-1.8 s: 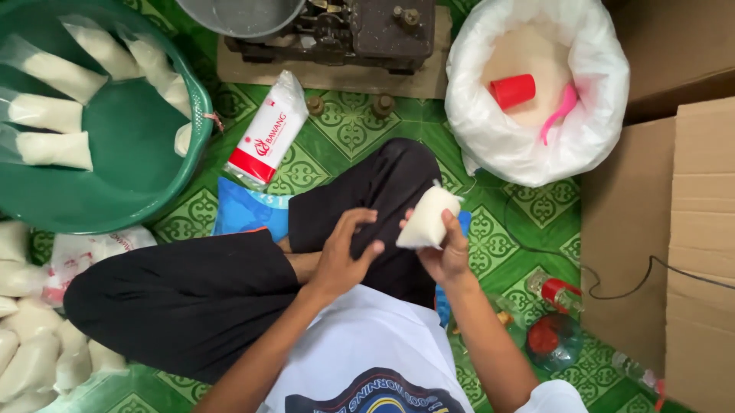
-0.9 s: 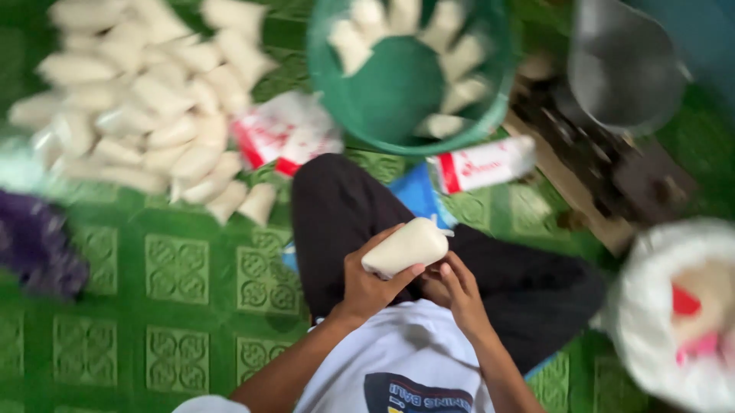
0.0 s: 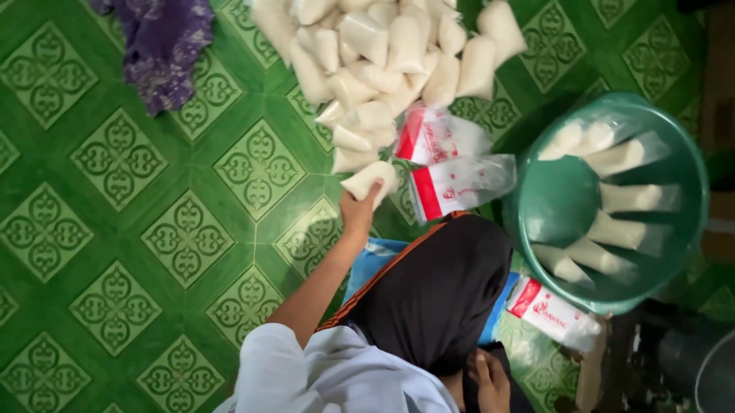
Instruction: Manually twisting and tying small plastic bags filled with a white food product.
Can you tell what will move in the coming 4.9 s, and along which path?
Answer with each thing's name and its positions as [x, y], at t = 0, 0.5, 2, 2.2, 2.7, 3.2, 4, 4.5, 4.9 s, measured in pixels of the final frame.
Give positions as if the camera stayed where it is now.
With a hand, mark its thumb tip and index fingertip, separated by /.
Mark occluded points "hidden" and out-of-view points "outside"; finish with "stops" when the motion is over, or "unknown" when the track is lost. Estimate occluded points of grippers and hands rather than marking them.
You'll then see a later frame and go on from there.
small plastic bag of white product: [370, 181] [305, 157] [305, 145] stops
small plastic bag of white product: [562, 265] [562, 265] [562, 265] [562, 265] [562, 265] [562, 265] [571, 266] [587, 268] [633, 297]
left hand: [378, 180]/[362, 176] [304, 154]/[294, 164] [519, 263]/[508, 230] [516, 262]/[505, 229] [579, 269]/[585, 262] [601, 290]/[615, 283] [568, 268]/[571, 264] [580, 260]/[587, 264] [634, 292]/[635, 297]
right hand: [481, 357]/[477, 351] [489, 354]/[488, 351] [483, 376]/[469, 377] [487, 374]/[473, 377] [485, 363]/[474, 369] [485, 362]/[475, 369] [479, 359]/[472, 367] [491, 360]/[480, 370] [497, 366]/[485, 383]

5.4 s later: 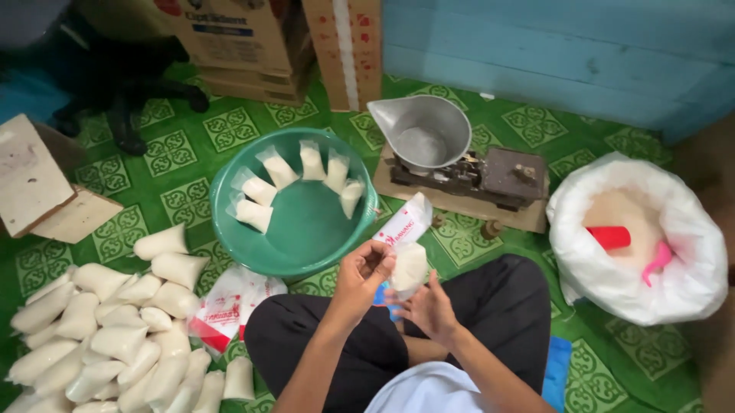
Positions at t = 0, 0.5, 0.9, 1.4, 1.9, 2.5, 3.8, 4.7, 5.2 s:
small plastic bag of white product: [409, 267] [470, 283] [497, 297] [501, 335] [520, 337] [581, 294] [430, 297] [516, 319] [500, 286]
left hand: [394, 258]/[391, 260] [467, 280]/[467, 263] [546, 343]/[517, 296] [539, 352]/[508, 323] [556, 356]/[532, 326] [611, 313]/[584, 288] [463, 305]/[432, 311] [535, 332]/[524, 313] [523, 296]/[509, 279]
right hand: [434, 273]/[395, 282] [505, 280]/[469, 262] [532, 303]/[483, 279] [550, 333]/[533, 294] [593, 327]/[577, 271] [604, 264]/[609, 270] [418, 266]/[464, 275] [514, 280]/[579, 284] [532, 295]/[508, 268]

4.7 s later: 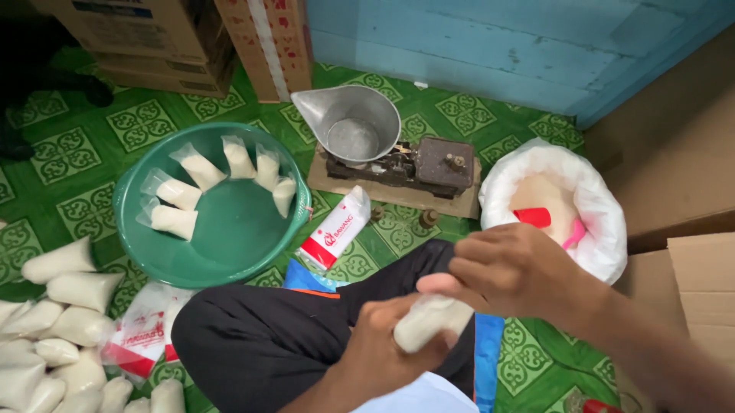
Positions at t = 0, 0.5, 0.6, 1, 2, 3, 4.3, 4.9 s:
small plastic bag of white product: [432, 322] [421, 286] [420, 286] [428, 295] [403, 309] [393, 306] [441, 360] [463, 298]
left hand: [451, 333]/[443, 312] [442, 295]/[431, 278] [439, 297]/[428, 281] [452, 339]/[432, 277] [429, 334]/[418, 305] [418, 313]/[413, 296] [458, 369]/[446, 352] [460, 289]/[460, 285]
right hand: [426, 284]/[487, 283] [459, 286]/[439, 260] [448, 302]/[417, 277] [429, 310]/[401, 296] [443, 270]/[425, 257] [427, 300]/[420, 272] [442, 325]/[500, 325] [456, 276]/[481, 283]

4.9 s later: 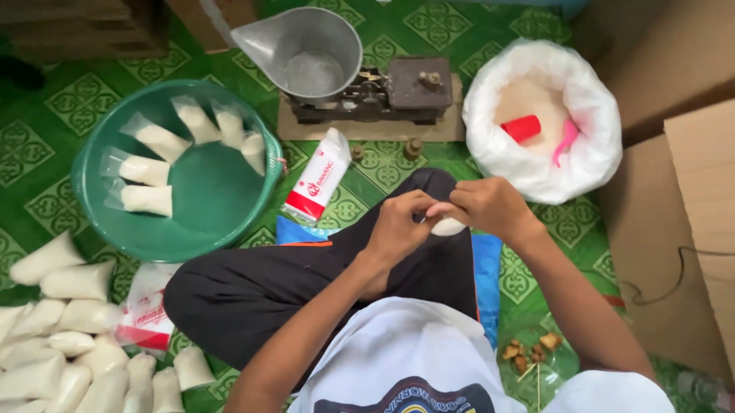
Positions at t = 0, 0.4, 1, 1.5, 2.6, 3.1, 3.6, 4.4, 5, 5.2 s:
small plastic bag of white product: [448, 224] [458, 219] [455, 218] [472, 232] [447, 224] [450, 227] [451, 224] [454, 228] [445, 229] [445, 235]
left hand: [444, 215]/[443, 211] [451, 215]/[453, 211] [442, 212]/[446, 210] [458, 244]/[464, 230] [427, 231]/[431, 219] [436, 237]/[429, 224] [430, 230]/[423, 221] [426, 229]/[431, 219] [429, 222]/[429, 225] [430, 222]/[428, 227]
right hand: [438, 202]/[465, 206] [463, 201]/[478, 211] [473, 215]/[473, 213] [480, 233]/[487, 234] [457, 219]/[462, 219] [458, 216]/[462, 217] [461, 215]/[467, 216] [450, 239]/[457, 209] [454, 238]/[459, 231] [457, 236]/[464, 228]

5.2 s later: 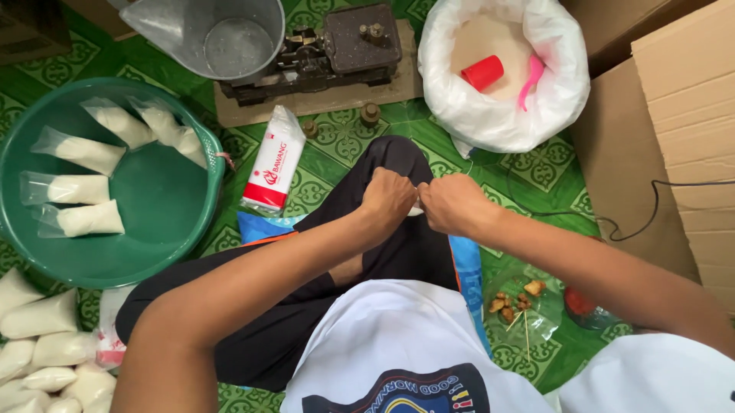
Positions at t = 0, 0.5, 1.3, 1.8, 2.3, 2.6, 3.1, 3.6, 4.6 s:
small plastic bag of white product: [416, 206] [417, 212] [423, 225] [422, 201] [420, 205] stops
left hand: [398, 195]/[398, 200] [400, 197]/[399, 205] [401, 218]/[396, 229] [402, 199]/[398, 207] [399, 202]/[396, 210] [403, 205]/[399, 202] [391, 203]/[392, 202] stops
right hand: [427, 206]/[434, 195] [430, 211]/[441, 207] [438, 223]/[442, 218] [436, 204]/[442, 202] [435, 208]/[442, 211] [430, 202]/[442, 204] [424, 204]/[442, 201] [424, 204]/[440, 202] [430, 199]/[444, 200]

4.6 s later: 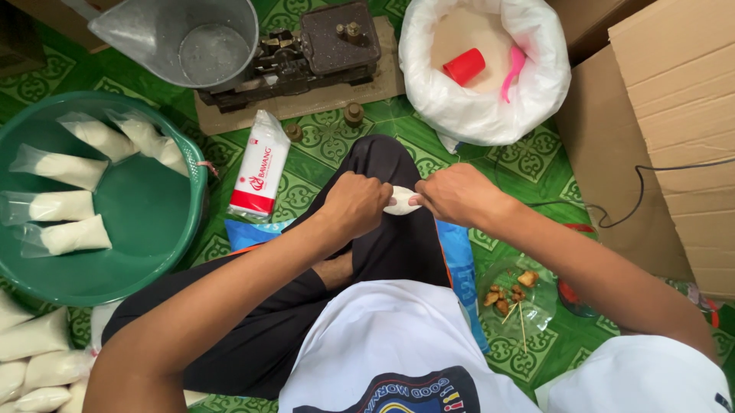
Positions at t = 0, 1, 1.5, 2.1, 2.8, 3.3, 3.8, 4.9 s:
small plastic bag of white product: [401, 202] [410, 203] [409, 204] [400, 199] [404, 214] [408, 222] [408, 224] [424, 173]
left hand: [374, 204]/[377, 201] [404, 214]/[388, 193] [393, 217]/[383, 208] [379, 206]/[378, 208] [386, 212]/[382, 216] [401, 214]/[398, 241] [411, 224]/[416, 245] [442, 190]/[422, 205]
right hand: [415, 197]/[429, 197] [418, 201]/[428, 197] [414, 215]/[423, 194] [414, 209]/[419, 203] [411, 217]/[430, 226] [411, 213]/[434, 221] [415, 220]/[428, 235] [440, 209]/[445, 224]

